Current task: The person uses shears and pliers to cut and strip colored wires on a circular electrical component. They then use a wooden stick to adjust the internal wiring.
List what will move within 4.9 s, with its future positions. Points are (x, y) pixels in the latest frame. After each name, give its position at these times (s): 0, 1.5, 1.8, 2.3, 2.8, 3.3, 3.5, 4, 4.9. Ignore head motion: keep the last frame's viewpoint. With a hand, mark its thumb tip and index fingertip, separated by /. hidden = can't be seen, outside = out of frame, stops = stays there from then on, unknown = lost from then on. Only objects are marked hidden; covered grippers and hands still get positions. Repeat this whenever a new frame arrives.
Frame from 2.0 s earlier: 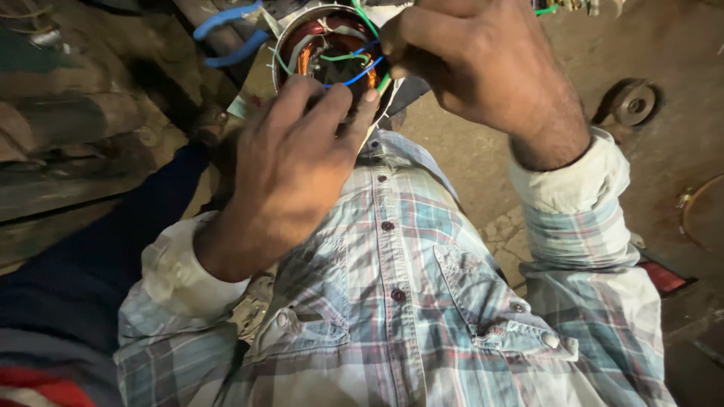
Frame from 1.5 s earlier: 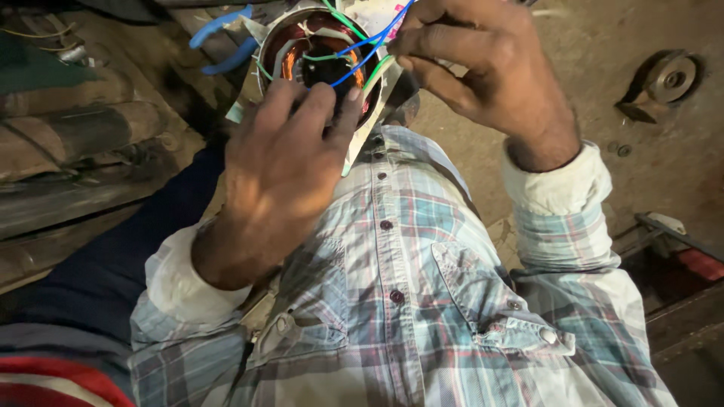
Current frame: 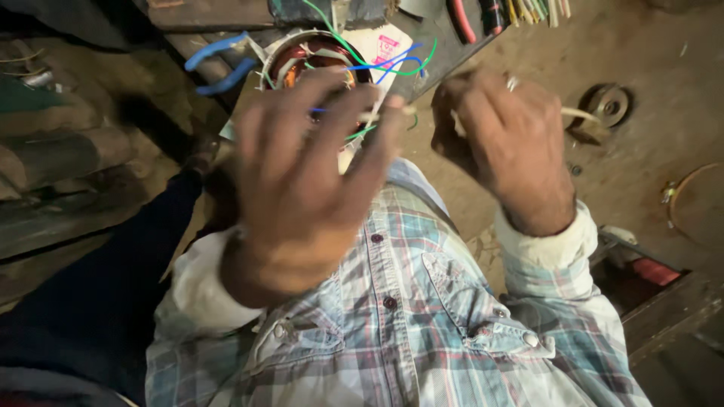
large metal shears: hidden outside (638, 19) outside outside outside outside outside outside
long cream insulation sleeve: (566, 112) outside outside outside outside outside outside stops
short cream sleeve piece: hidden hidden hidden hidden hidden hidden outside (505, 73) (498, 98)
green lead wire: (362, 133) (362, 133) (362, 133) (362, 133) (362, 133) (362, 133) (362, 133) (362, 133) (430, 102)
left hand: (383, 136)/(391, 107) outside outside outside outside outside outside (518, 81)/(498, 68) (401, 132)/(400, 104)
right hand: (436, 130)/(451, 107) outside (642, 115)/(610, 89) (615, 53)/(571, 57) (593, 57)/(551, 55) (518, 43)/(534, 47) outside (533, 65)/(511, 40) (469, 112)/(459, 97)

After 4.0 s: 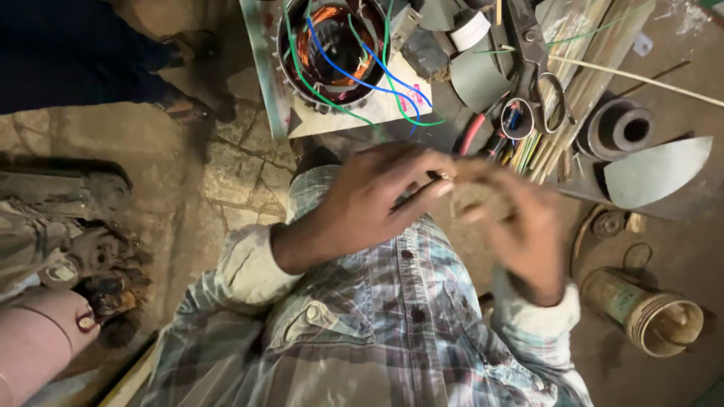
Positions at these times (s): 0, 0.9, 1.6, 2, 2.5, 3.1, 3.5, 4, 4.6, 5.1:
short cream sleeve piece: (446, 177) (430, 198) (437, 232) (428, 223) (405, 203) (398, 193) (405, 192) (382, 171) hidden hidden
green lead wire: (317, 95) (385, 148) (371, 184) (369, 196) (360, 181) (365, 175) (357, 173) (359, 160) (382, 115) (418, 151)
left hand: (447, 191)/(444, 170) (348, 134)/(366, 113) (310, 190)/(344, 156) (315, 211)/(351, 178) (311, 187)/(340, 159) (316, 190)/(347, 156) (307, 177)/(340, 138) (319, 180)/(349, 148) (333, 121)/(368, 101) (329, 130)/(368, 99)
right hand: (467, 200)/(471, 171) (406, 187)/(409, 170) (435, 220)/(426, 200) (395, 203)/(410, 202) (416, 207)/(414, 173) (406, 202)/(411, 176) (408, 195)/(419, 184) (402, 188)/(392, 170) (422, 138)/(418, 120) (390, 140)/(373, 123)

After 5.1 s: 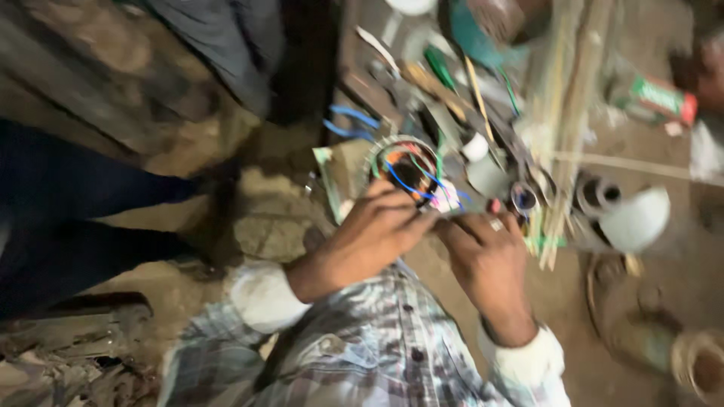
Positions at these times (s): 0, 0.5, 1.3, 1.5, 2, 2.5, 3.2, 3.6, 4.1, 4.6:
round motor stator with copper windings and lead wires: (404, 170) (404, 170) (404, 170) (404, 170) (404, 170) (404, 170) (404, 170) (404, 170) (404, 170) (395, 183)
long cream insulation sleeve: (645, 166) (645, 166) (645, 166) (645, 166) (645, 166) (645, 166) (667, 203) (617, 207) (542, 212) (451, 221)
short cream sleeve piece: hidden (457, 247) (421, 242) (397, 221) (375, 219) (372, 218) (379, 219) (382, 227) (385, 237) (385, 237)
green lead wire: (482, 241) (523, 265) (506, 306) (488, 287) (375, 210) (372, 218) (380, 211) (382, 223) (385, 237) (385, 237)
left hand: (410, 236)/(438, 212) (388, 231)/(406, 223) (463, 310)/(472, 279) (427, 271)/(438, 250) (384, 277)/(425, 250) (354, 241)/(364, 223) (383, 260)/(384, 243) (389, 264)/(390, 248) (353, 226)/(346, 170) (366, 226)/(360, 157)
right hand: (451, 236)/(438, 226) (554, 266)/(557, 243) (534, 326)/(536, 312) (548, 321)/(542, 314) (531, 293)/(538, 270) (498, 275)/(507, 259) (554, 169)/(554, 161) (665, 156)/(649, 147) (545, 240)/(543, 243) (445, 255)/(438, 258)

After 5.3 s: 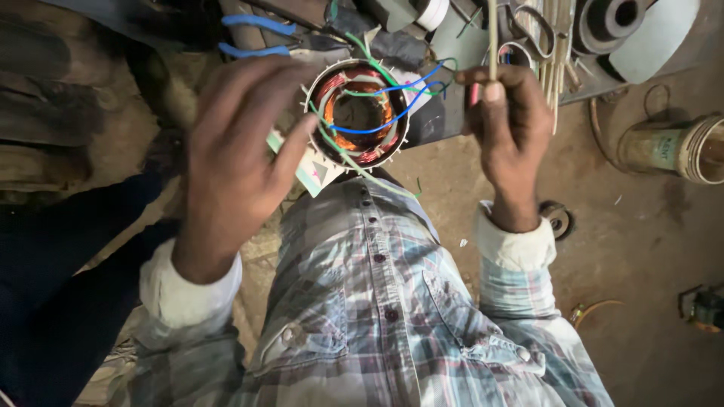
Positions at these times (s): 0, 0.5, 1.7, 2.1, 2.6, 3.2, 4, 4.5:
long cream insulation sleeve: (493, 40) (480, 61) (610, 122) (634, 117) (653, 106) (685, 77) outside outside
left hand: (310, 121)/(299, 80) (372, 76)/(384, 60) (368, 77)/(383, 63) (359, 71)/(386, 64) (376, 70)/(384, 75) (375, 77)/(360, 63) (389, 89)/(389, 48) (386, 89)/(377, 81)
right hand: (495, 84)/(484, 80) (455, 95)/(447, 86) (467, 117)/(456, 94) (456, 116)/(446, 91) (443, 114)/(441, 99) (441, 119)/(443, 82) (442, 115)/(428, 86) (448, 129)/(418, 105)

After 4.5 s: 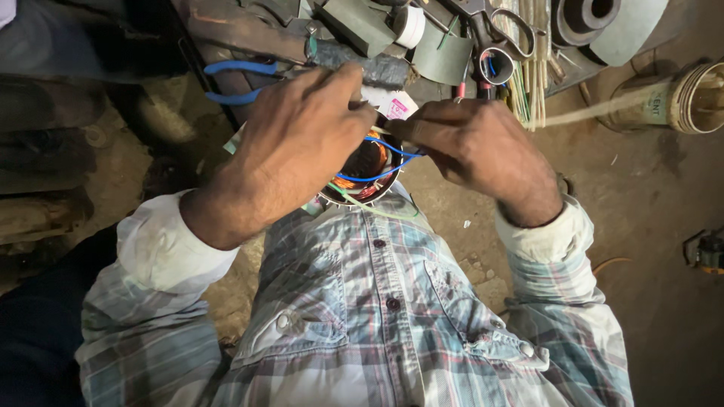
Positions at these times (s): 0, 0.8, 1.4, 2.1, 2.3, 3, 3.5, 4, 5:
large metal shears: (480, 16) (480, 16) (480, 16) (480, 16) (480, 16) (480, 16) (480, 16) (475, 22) (495, 131)
long cream insulation sleeve: (560, 119) (532, 117) (557, 100) (446, 33) (515, 29) outside outside outside outside
left hand: (360, 120)/(351, 113) (362, 135)/(363, 125) (374, 116)/(384, 95) (374, 84)/(389, 63) (421, 96)/(429, 61) (293, 97)/(285, 79) (230, 135)/(223, 134) (472, 127)/(459, 125) (527, 94)/(513, 90)
right hand: (422, 146)/(392, 128) (416, 151)/(413, 124) (429, 118)/(422, 107) (458, 70)/(459, 51) (464, 72)/(466, 54) (483, 141)/(520, 128) (520, 74)/(538, 44) (494, 54)/(500, 45) (529, 183)/(511, 180)

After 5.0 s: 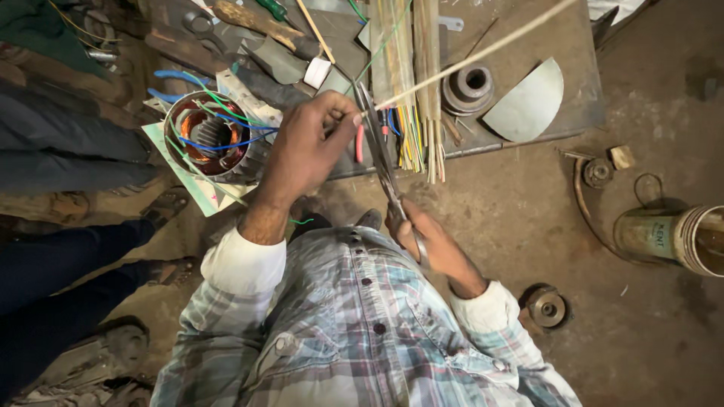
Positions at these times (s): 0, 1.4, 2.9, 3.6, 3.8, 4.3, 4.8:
large metal shears: (385, 175) (386, 143) (383, 77) stops
long cream insulation sleeve: (475, 57) (463, 15) stops
short cream sleeve piece: hidden hidden (365, 164) (345, 141) (341, 129) (282, 120) (276, 137)
left hand: (358, 118)/(354, 117) (366, 112)/(362, 112) (264, 116)/(272, 113) (254, 113)/(264, 91) (199, 47)/(207, 35) (254, 116)/(256, 104) (266, 130)/(269, 118)
right hand: (396, 223)/(392, 224) (392, 185)/(408, 198) (371, 170)/(363, 172) (346, 152)/(341, 147) (337, 140)/(334, 134) (279, 124)/(276, 115) (276, 141)/(271, 138)

